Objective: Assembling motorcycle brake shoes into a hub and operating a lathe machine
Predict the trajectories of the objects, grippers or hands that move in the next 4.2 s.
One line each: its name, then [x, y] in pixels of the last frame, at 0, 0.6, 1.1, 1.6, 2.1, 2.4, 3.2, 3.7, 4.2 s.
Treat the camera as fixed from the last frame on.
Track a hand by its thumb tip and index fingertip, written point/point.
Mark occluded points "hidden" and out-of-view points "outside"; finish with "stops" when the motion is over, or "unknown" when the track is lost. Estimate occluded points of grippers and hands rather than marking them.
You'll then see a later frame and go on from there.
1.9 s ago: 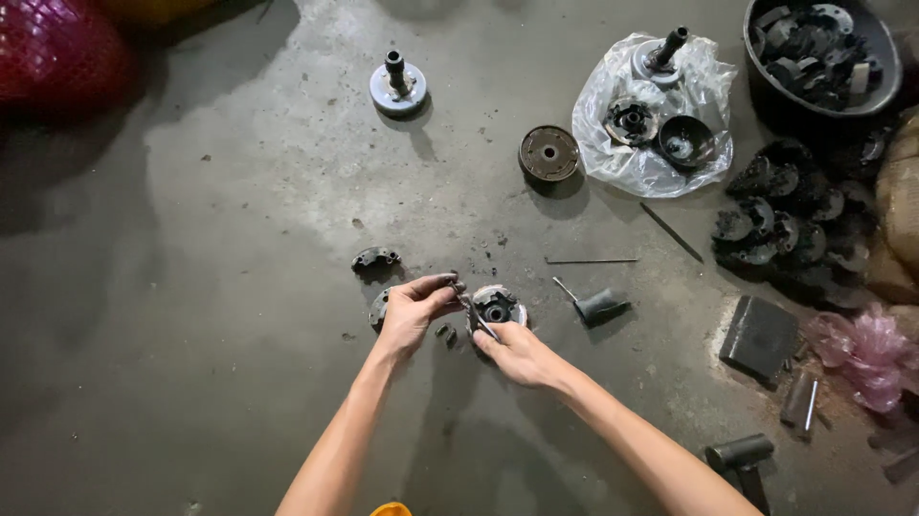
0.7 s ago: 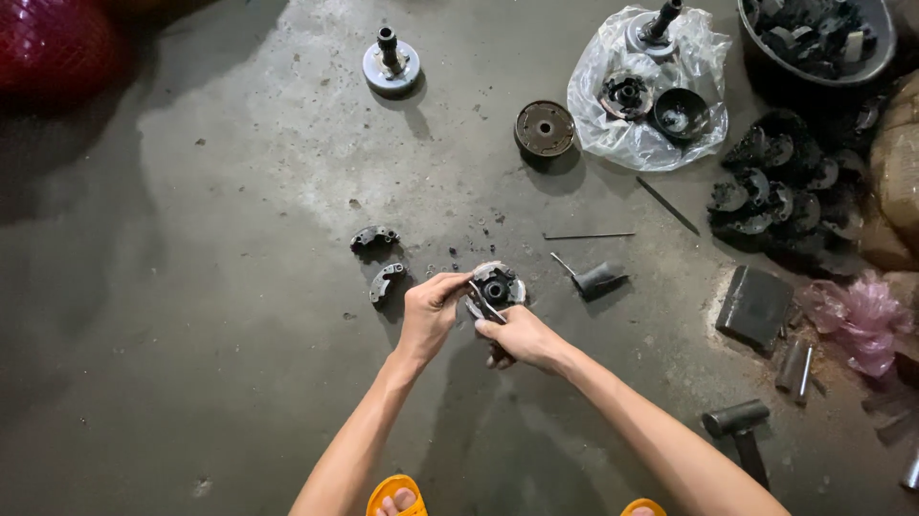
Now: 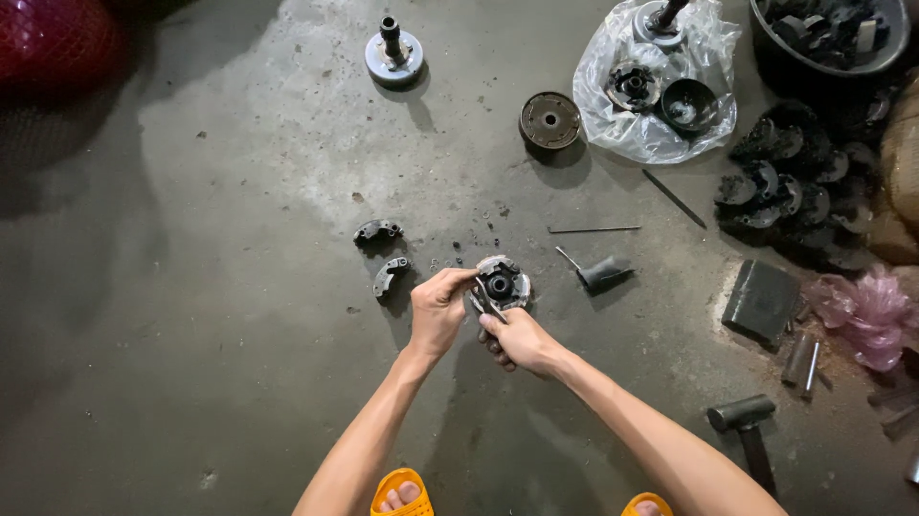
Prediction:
left hand: [467, 278]/[484, 276] [452, 284]/[456, 261] [461, 278]/[463, 268] [473, 290]/[469, 276] [475, 295]/[482, 287] [475, 295]/[481, 286] [466, 285]/[466, 276] [474, 293]/[476, 281] [472, 297]/[479, 292]
right hand: [485, 315]/[485, 341] [489, 323]/[494, 349] [483, 325]/[490, 353] [483, 327]/[496, 355] stops

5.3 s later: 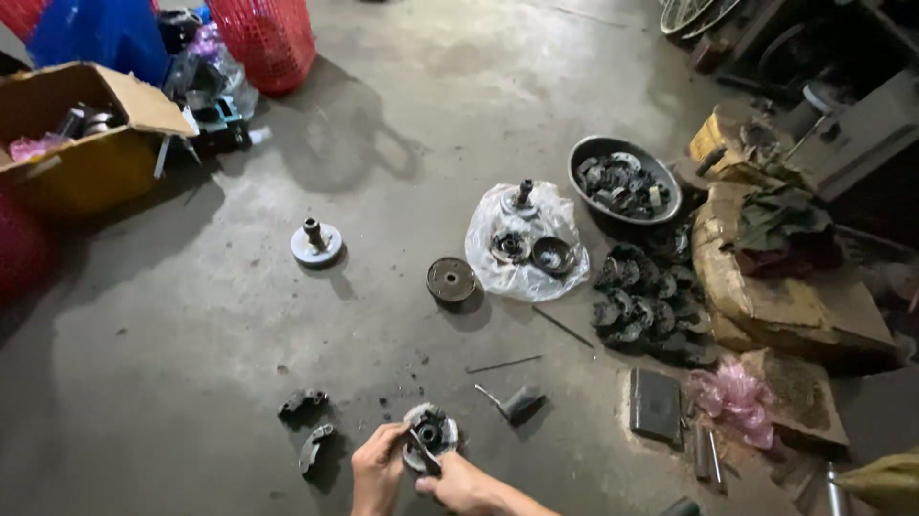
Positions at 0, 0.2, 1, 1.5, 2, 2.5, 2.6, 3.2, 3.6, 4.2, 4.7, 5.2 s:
metal pliers: [425, 453] [425, 458] [503, 419] [501, 419] [510, 425] stops
round hub plate with brake shoes: [428, 436] [428, 436] [428, 436] [428, 436] [428, 436] [428, 436] [428, 436] [453, 400] [451, 402] [450, 402] [449, 401] [449, 387]
left hand: [406, 449]/[411, 432] [405, 450]/[409, 432] [372, 441]/[368, 429] [392, 457]/[389, 451] [396, 449]/[388, 440] [411, 365]/[415, 348] [419, 351]/[425, 351] [419, 359]/[419, 347] [427, 414]/[427, 409] [429, 412]/[425, 413] [433, 426]/[417, 428] [397, 404]/[393, 401]
right hand: [425, 486]/[419, 473] [427, 488]/[423, 487] [511, 436]/[523, 439] [502, 433]/[510, 422] [427, 405]/[426, 398] [407, 409]/[408, 405] [418, 434]/[418, 416] [464, 394]/[465, 386] [463, 392]/[464, 384] [464, 393]/[464, 387] [469, 390]/[479, 391] [493, 396]/[500, 398]

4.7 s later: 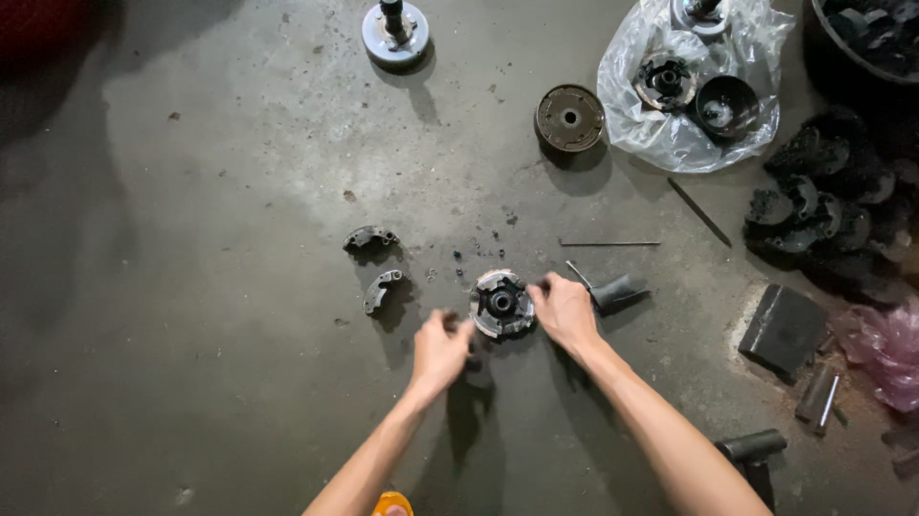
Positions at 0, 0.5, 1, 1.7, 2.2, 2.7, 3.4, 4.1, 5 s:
metal pliers: [570, 368] [570, 368] [567, 339] [532, 304] [496, 318] [499, 321] [504, 322] [517, 301] [561, 278]
left hand: [477, 325]/[461, 320] [443, 286]/[439, 283] [426, 277]/[426, 277] [473, 297]/[470, 285] [474, 303]/[473, 296] [478, 303]/[477, 298] [485, 300]/[482, 296] [496, 315]/[496, 308] [497, 280]/[493, 284]
right hand: [530, 291]/[542, 294] [558, 304]/[565, 307] [556, 332]/[573, 320] [516, 309]/[518, 326] [488, 326]/[495, 351] [486, 323]/[505, 352] [498, 321]/[499, 352] [495, 313]/[502, 320] [558, 297]/[563, 316]

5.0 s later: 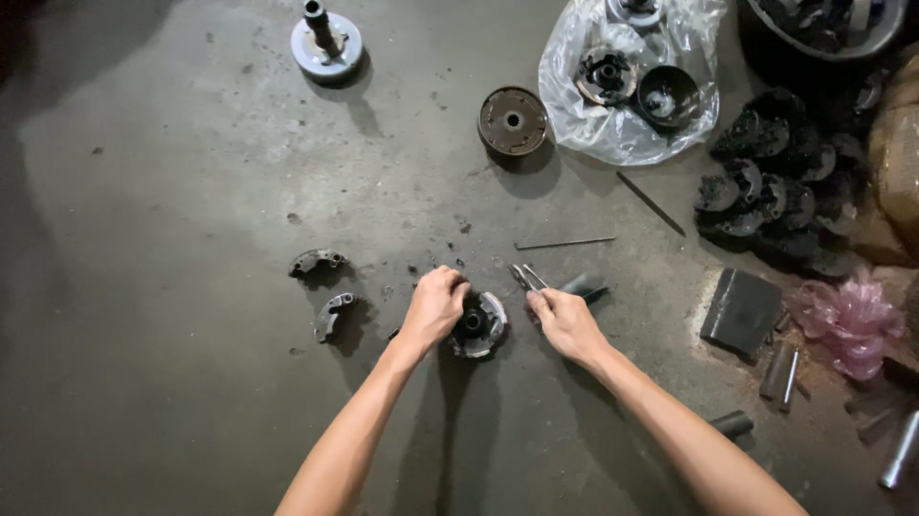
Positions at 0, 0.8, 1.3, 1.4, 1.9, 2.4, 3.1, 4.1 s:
metal pliers: [528, 284] [511, 305] [509, 316] [510, 316] [508, 309] stops
left hand: [468, 285]/[465, 289] [478, 292]/[473, 293] [477, 304]/[477, 294] [477, 306]/[478, 297] [475, 308]/[477, 300] [475, 306]/[477, 299] [476, 306]/[477, 301] [487, 318]/[471, 284]
right hand: [531, 298]/[538, 316] [518, 310]/[509, 319] [512, 299]/[512, 319] [510, 296]/[513, 318] [498, 301]/[509, 323] [502, 300]/[516, 319] [504, 299]/[513, 314] [510, 297]/[521, 318]

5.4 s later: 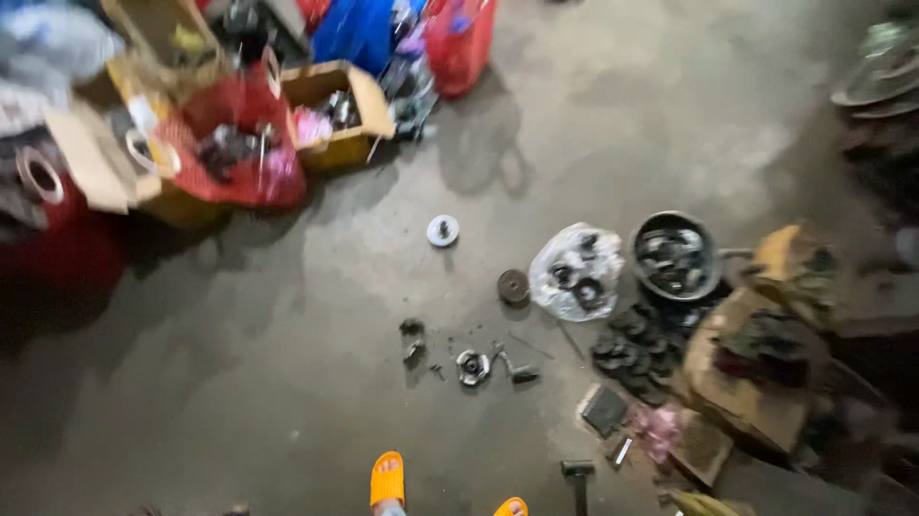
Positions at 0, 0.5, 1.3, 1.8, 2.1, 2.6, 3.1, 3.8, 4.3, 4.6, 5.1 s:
dark metal toolbox lid: hidden hidden [802, 366] [802, 366] [800, 401] [871, 394] outside outside outside outside outside

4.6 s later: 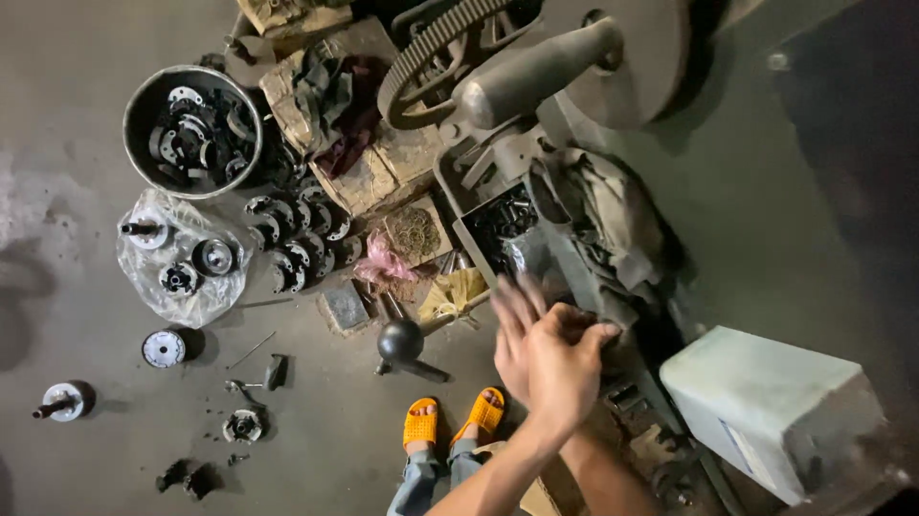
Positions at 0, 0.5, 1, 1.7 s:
left hand: [611, 327]/[595, 329] [606, 339]/[597, 337] [613, 338]/[602, 343] [619, 347]/[610, 349]
right hand: [491, 317]/[490, 294] [515, 278]/[501, 259] [520, 240]/[522, 217] [510, 242]/[517, 241]

